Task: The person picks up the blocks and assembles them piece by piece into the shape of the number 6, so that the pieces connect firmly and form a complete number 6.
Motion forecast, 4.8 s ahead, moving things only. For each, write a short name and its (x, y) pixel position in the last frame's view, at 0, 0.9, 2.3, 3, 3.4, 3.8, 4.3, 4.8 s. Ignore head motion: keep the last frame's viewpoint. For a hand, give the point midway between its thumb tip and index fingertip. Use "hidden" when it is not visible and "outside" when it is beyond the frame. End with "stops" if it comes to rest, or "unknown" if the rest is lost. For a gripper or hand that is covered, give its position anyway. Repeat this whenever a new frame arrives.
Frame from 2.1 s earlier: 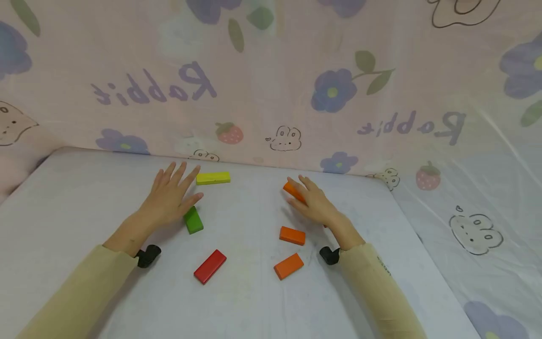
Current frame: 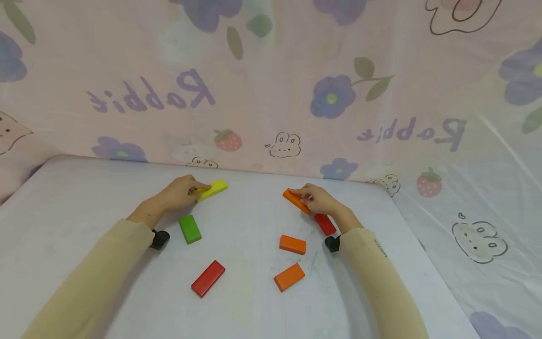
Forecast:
long lemon-yellow block: (212, 190) (211, 200) (211, 206) (209, 208) stops
long orange block: (296, 201) (285, 200) (258, 193) (240, 188) (231, 187) (226, 184) stops
left hand: (206, 193) (209, 204) (207, 211) stops
right hand: (298, 197) (285, 196) (262, 189) (246, 188) (237, 183) (231, 183) (231, 185) (235, 182)

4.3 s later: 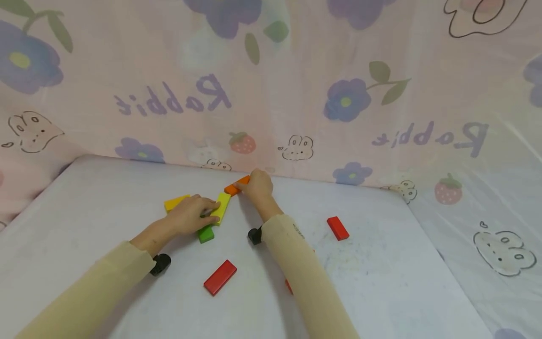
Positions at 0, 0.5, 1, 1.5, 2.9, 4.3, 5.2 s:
green block: (205, 232) (205, 232) (205, 232) (205, 232) (214, 235) (239, 222) (237, 221)
right hand: (243, 185) (248, 183) (244, 201) (230, 224) (222, 238) (246, 218) (258, 219)

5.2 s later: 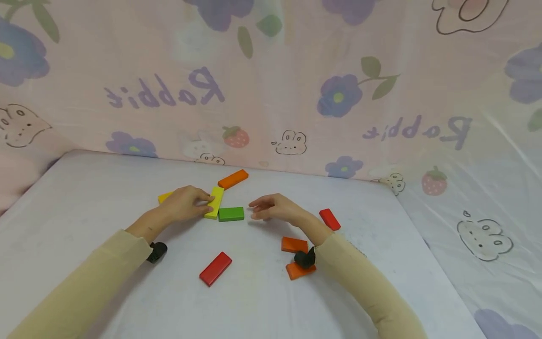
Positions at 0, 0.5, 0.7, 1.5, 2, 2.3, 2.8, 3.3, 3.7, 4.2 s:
short orange block: (295, 245) (295, 245) (295, 245) (294, 246) (289, 243) (279, 234) (264, 219) (256, 214) stops
right hand: (253, 212) (270, 223) (277, 229) (299, 246) (292, 243) (283, 234) (268, 219) (260, 213) (259, 212) (269, 216)

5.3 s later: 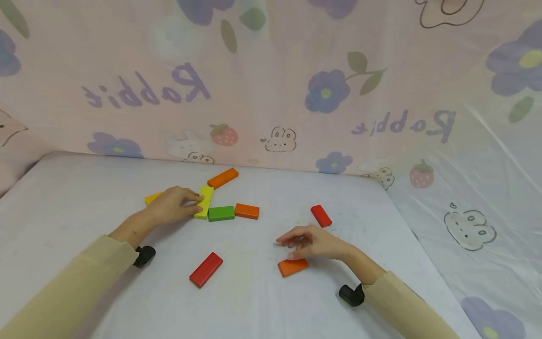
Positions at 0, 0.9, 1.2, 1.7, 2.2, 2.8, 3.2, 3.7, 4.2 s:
short orange block: (293, 266) (292, 264) (289, 257) (281, 239) (277, 231) (273, 226) (271, 221) stops
right hand: (285, 251) (289, 266) (285, 256) (279, 237) (276, 227) (273, 221) (271, 217) (272, 217) (290, 215)

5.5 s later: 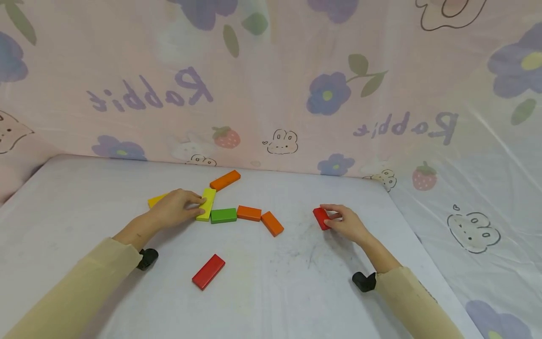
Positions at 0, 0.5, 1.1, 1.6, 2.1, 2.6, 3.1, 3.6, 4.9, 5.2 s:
short red block: (323, 218) (320, 222) (310, 232) (299, 241) (289, 247) (279, 252) (275, 251) (271, 249) (266, 249) (266, 249)
right hand: (326, 215) (322, 219) (313, 230) (301, 239) (291, 246) (281, 250) (278, 247) (277, 237) (272, 231) (272, 229)

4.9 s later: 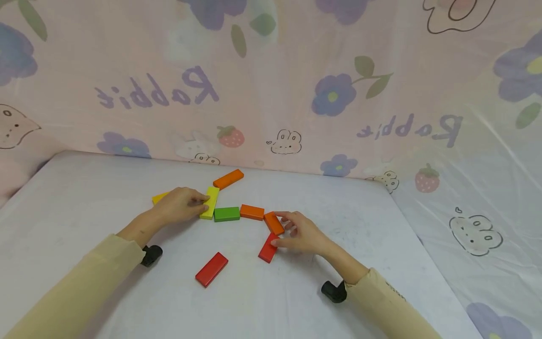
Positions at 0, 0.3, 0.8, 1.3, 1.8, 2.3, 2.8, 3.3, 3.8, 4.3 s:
long red block: (212, 269) (212, 269) (212, 269) (212, 269) (213, 268) (226, 261) (234, 258) (239, 256) (243, 259) (245, 259)
left hand: (208, 205) (206, 205) (206, 235) (214, 262) (217, 267) (231, 263) (239, 258) (245, 259) (248, 261) (247, 256)

